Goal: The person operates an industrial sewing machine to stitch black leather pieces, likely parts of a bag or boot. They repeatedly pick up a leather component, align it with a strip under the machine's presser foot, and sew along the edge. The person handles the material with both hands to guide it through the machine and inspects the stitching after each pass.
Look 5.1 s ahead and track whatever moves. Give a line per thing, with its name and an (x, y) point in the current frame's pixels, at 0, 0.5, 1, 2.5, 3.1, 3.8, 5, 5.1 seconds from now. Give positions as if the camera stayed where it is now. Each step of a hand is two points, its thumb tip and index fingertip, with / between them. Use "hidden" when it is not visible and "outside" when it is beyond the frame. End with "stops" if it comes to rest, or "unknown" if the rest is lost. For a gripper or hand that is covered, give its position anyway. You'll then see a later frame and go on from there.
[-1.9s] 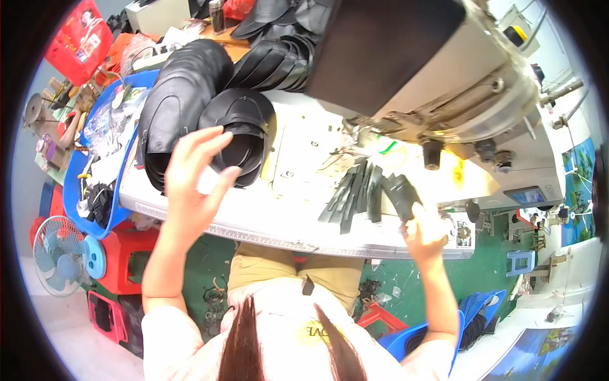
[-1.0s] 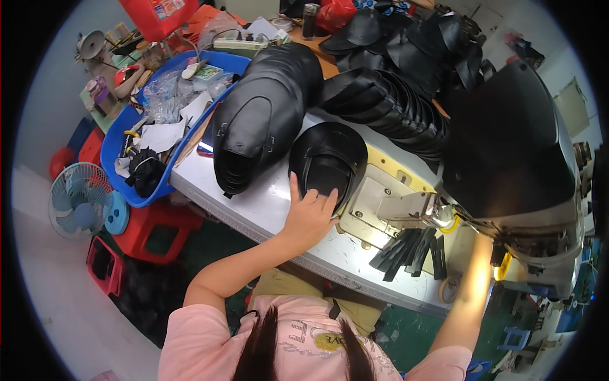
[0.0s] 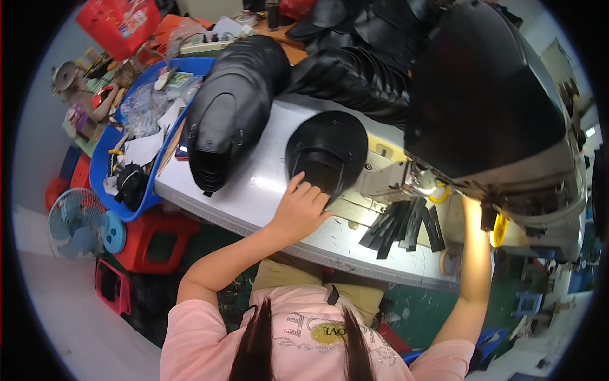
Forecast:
green and yellow scissors: (438, 193) hidden hidden (300, 251) (132, 135) (168, 142) (158, 148) (158, 148)
small thread snips: hidden hidden hidden (320, 285) (379, 266) (399, 270) (397, 257) (398, 256)
left hand: (329, 213)/(326, 199) (304, 84)/(297, 68) (297, 105)/(295, 89) (288, 270)/(285, 241) (143, 142)/(137, 123) (175, 149)/(172, 143) (186, 154)/(197, 150) (189, 177)/(191, 171)
right hand: (465, 212)/(467, 198) (448, 149)/(452, 141) (451, 162)/(455, 157) (309, 282)/(311, 272) (372, 262)/(373, 257) (394, 264)/(394, 258) (394, 252)/(396, 250) (395, 249)/(397, 248)

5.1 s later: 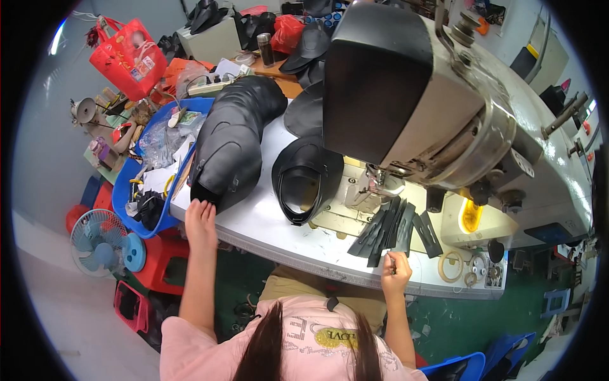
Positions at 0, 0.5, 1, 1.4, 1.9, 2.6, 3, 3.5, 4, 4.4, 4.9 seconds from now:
small stack of black leather shoe uppers: (306, 179) (306, 169) (300, 111) (305, 109) (301, 121) stops
small thread snips: (391, 263) (395, 264) (392, 262) (391, 261) (416, 257) (424, 246) (403, 224) (423, 224) (372, 258) (371, 255) (423, 251)
black leather shoe upper: (226, 165) (226, 165) (226, 165) (226, 165) (225, 174) (217, 193) (300, 217) (319, 222) (342, 219) (339, 220) (337, 224)
slotted black leather strap: hidden hidden hidden hidden hidden (404, 216) (398, 220) (425, 214) (340, 271) (338, 269) (329, 259)
left hand: (195, 202)/(197, 199) (314, 223)/(308, 219) (306, 153)/(303, 146) (304, 157)/(304, 146) (204, 205)/(195, 201) (181, 207)/(193, 195) (266, 206)/(278, 210) (299, 221)/(306, 224) (338, 234)/(339, 248) (343, 238)/(347, 243) (340, 236)/(340, 241)
right hand: (388, 257)/(389, 255) (393, 255)/(394, 256) (393, 256)/(393, 256) (392, 256)/(393, 255) (413, 249)/(414, 250) (421, 245)/(425, 244) (402, 226)/(410, 220) (411, 218)/(419, 222) (344, 254)/(350, 262) (344, 250)/(348, 258) (399, 238)/(407, 234)

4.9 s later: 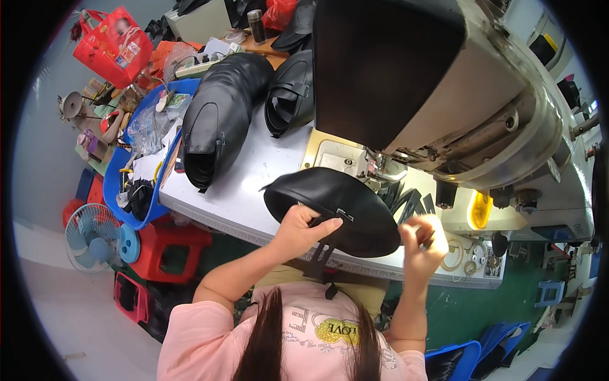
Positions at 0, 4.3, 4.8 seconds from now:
small thread snips: (424, 242) (560, 269) hidden
black leather shoe upper: (333, 210) (349, 208) (349, 209)
slotted black leather strap: (324, 248) (335, 172) (336, 170)
left hand: (337, 223)/(336, 228) (372, 167)/(381, 151) (371, 169)/(381, 150)
right hand: (400, 227)/(408, 223) (561, 259)/(566, 254) (583, 244)/(582, 247)

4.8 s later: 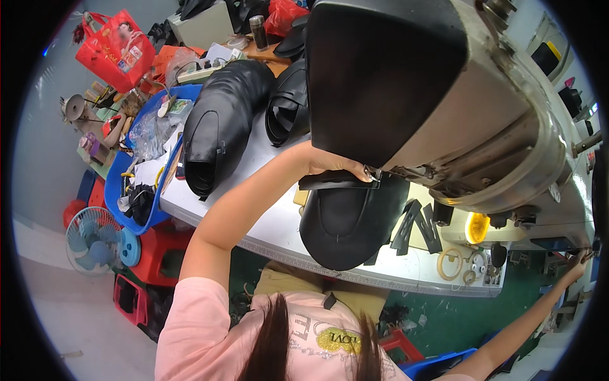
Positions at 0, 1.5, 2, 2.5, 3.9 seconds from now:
small thread snips: hidden (340, 252) (337, 248) hidden (402, 215)
black leather shoe upper: (348, 219) (306, 219) (301, 222) (335, 210) (343, 177)
slotted black leather strap: (335, 181) (275, 167) (267, 170) (310, 252) (309, 204)
left hand: (369, 180)/(380, 161) (303, 234)/(283, 239) (299, 235)/(282, 243) (280, 254)/(279, 224) (272, 251)/(268, 243)
right hand: (584, 249)/(583, 253) (342, 260)/(345, 252) (337, 256)/(340, 250) (371, 249)/(380, 252) (374, 208)/(383, 204)

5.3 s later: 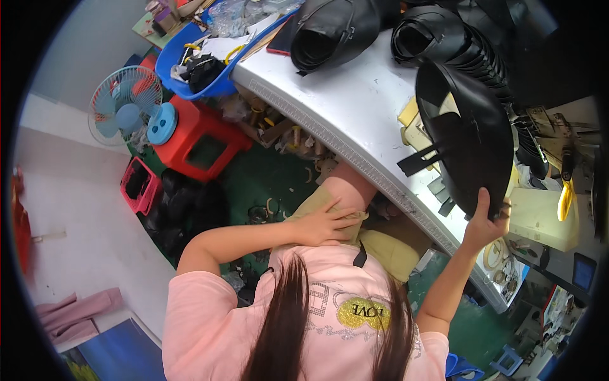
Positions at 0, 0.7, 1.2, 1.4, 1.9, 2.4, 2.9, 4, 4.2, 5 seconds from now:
small thread snips: (503, 209) (507, 250) (504, 240) (506, 247) (489, 211) (456, 156) (454, 223) (470, 204) stops
black leather shoe upper: (466, 135) (476, 172) (479, 168) (481, 181) (444, 213) (441, 210) (438, 159) (443, 161) (440, 162) (439, 163)
slotted black leather strap: (422, 158) (431, 198) (452, 188) (456, 204) (425, 222) (424, 182) (421, 146) (434, 177) (434, 183) (431, 182)
left hand: (338, 244)/(351, 231) (327, 214)/(334, 190) (349, 241)/(347, 240) (354, 242)/(356, 243) (393, 191)/(412, 184) (411, 231)/(409, 224) (410, 143)/(415, 139) (418, 180)/(436, 174) (420, 183)/(437, 175) (418, 188)/(438, 183)
right hand: (483, 188)/(491, 189) (488, 227)/(498, 224) (489, 219)/(497, 219) (491, 230)/(495, 232) (477, 214)/(472, 203) (450, 160)/(442, 168) (459, 223)/(443, 203) (451, 192)/(450, 178) stops

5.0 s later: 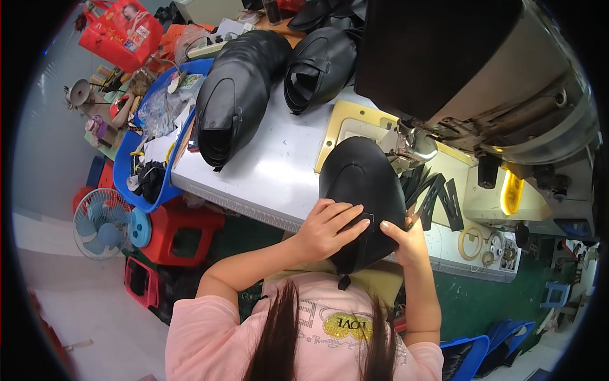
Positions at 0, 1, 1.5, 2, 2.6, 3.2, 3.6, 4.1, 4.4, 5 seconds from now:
small thread snips: (411, 220) (413, 205) (414, 197) (435, 190) (441, 182) (442, 182) (463, 214) hidden hidden hidden
black leather shoe upper: (362, 200) (356, 206) (368, 181) (397, 182) stops
slotted black leather strap: (360, 222) (353, 229) (365, 197) (396, 153) (398, 150) (397, 153) hidden hidden hidden hidden
left hand: (348, 232)/(364, 222) (312, 223)/(335, 200) (354, 215)/(364, 210) (387, 161)/(398, 153) (388, 153)/(396, 148) (388, 155)/(398, 149) (384, 142)/(390, 139) stops
right hand: (381, 225)/(384, 205) (395, 228)/(395, 197) (377, 203)/(384, 180) (411, 180)/(413, 178) (418, 172)/(418, 172) (419, 174)/(419, 174) (458, 199)/(454, 200) unknown

